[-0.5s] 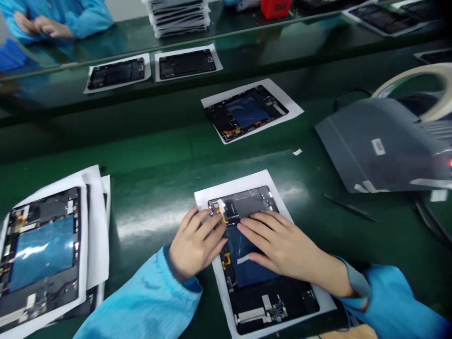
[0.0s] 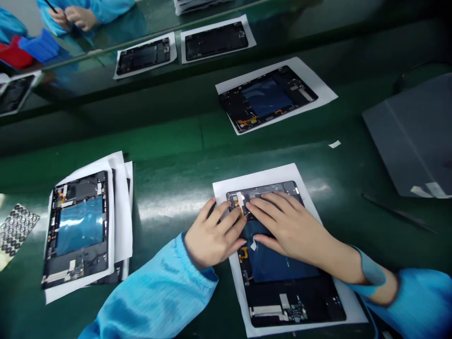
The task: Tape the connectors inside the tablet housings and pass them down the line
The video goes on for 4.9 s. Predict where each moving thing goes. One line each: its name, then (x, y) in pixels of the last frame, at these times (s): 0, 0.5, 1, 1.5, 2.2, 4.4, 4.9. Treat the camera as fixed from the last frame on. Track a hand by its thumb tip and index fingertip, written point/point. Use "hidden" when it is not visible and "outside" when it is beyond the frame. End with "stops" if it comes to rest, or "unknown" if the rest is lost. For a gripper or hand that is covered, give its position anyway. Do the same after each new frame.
short white tape strip: (254, 244) (255, 246) (257, 232) (247, 221) (251, 221) hidden hidden
left hand: (245, 239)/(245, 220) (245, 241)/(248, 218) (248, 234)/(253, 218) (250, 234)/(255, 220) (249, 236)/(255, 219) (276, 219)/(266, 210) (306, 199)/(296, 198)
right hand: (257, 232)/(249, 206) (258, 234)/(248, 211) (269, 227)/(251, 214) (269, 223)/(254, 224) (269, 216)/(254, 222) (325, 232)/(319, 218) (324, 217)/(329, 211)

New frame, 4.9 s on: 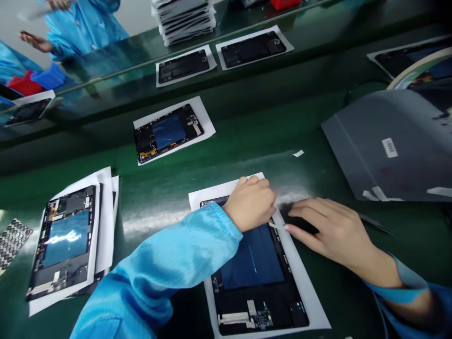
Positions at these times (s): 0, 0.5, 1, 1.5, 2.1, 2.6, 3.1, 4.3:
short white tape strip: (276, 226) (262, 243) (257, 234) (254, 236) (259, 238) (258, 239) (259, 238) (268, 250)
left hand: (274, 206)/(267, 206) (257, 213)/(255, 211) (256, 220)/(257, 215) (257, 221)/(259, 214) (256, 222)/(260, 215) (258, 226)/(263, 217) stops
right hand: (287, 224)/(292, 217) (270, 235)/(265, 215) (266, 228)/(262, 210) (257, 225)/(265, 212) (264, 228)/(264, 212) (265, 228)/(268, 217) (267, 229)/(266, 218) (275, 242)/(267, 218)

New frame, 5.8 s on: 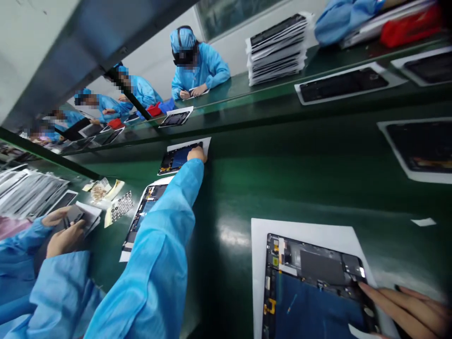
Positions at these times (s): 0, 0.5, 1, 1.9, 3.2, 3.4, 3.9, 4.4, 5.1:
black tablet housing with blue film on white paper: (181, 158) (218, 167) (222, 192) (235, 267) stops
short white tape strip: hidden (367, 334) (361, 325) (360, 334) (356, 334) (355, 335) (357, 322) (357, 324) (353, 322)
left hand: (209, 154)/(204, 150) (216, 183)/(215, 180) unknown

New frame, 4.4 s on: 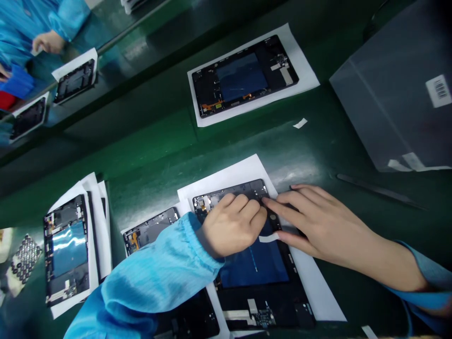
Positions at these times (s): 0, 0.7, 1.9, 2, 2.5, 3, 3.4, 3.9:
short white tape strip: (268, 238) (266, 238) (268, 235) (267, 236) (258, 241) (268, 223) (259, 200) (260, 204)
left hand: (261, 213)/(260, 211) (259, 220)/(258, 212) (254, 221)/(262, 211) (253, 221)/(262, 210) (252, 221)/(262, 209) (253, 220)/(260, 211) (253, 219)/(261, 209) (207, 195)/(205, 187)
right hand: (275, 228)/(265, 202) (275, 226)/(262, 205) (276, 225)/(265, 201) (276, 226)/(264, 202) (269, 231)/(262, 203) (278, 221)/(266, 205) (271, 213)/(262, 205) (275, 231)/(261, 208)

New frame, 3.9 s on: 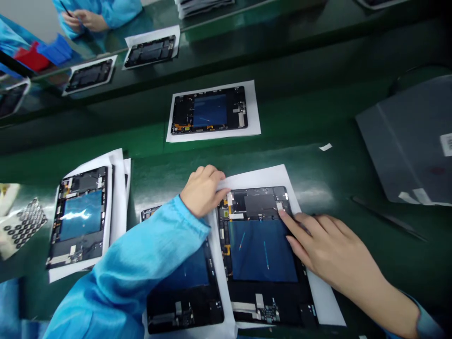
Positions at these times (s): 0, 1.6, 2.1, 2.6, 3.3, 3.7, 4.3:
black tablet housing with blue film on white paper: (264, 254) hidden (58, 215) stops
black tablet housing with blue film on white paper: (210, 110) (175, 124) (163, 129) (163, 283) (252, 250) (256, 253) (265, 258)
short white tape strip: hidden hidden hidden hidden outside outside (290, 228)
right hand: (291, 233)/(281, 211) (222, 145)/(222, 130) (195, 152)/(199, 144) (203, 313)/(201, 272) (295, 242)/(284, 218) outside (300, 242)/(295, 231)

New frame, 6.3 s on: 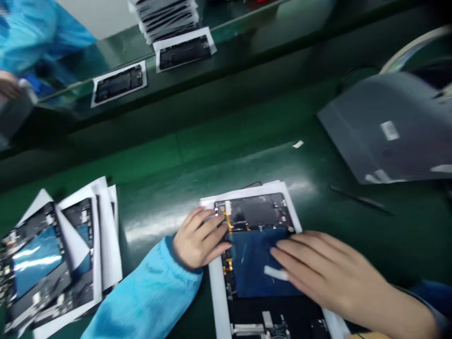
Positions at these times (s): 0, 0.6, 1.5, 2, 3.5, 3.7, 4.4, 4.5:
short white tape strip: (275, 273) (245, 256) (230, 232) (233, 233) hidden hidden hidden hidden
short white tape strip: hidden hidden hidden hidden hidden (288, 237) (286, 247) (286, 247)
left hand: (227, 245)/(226, 228) (231, 261)/(232, 235) (232, 244)/(237, 229) (235, 247)/(240, 232) (232, 238)/(238, 228) (268, 232)/(257, 226) (280, 217)/(276, 216) (281, 215)/(277, 217)
right hand: (282, 262)/(265, 249) (251, 249)/(242, 226) (252, 236)/(235, 232) (256, 234)/(239, 234) unknown

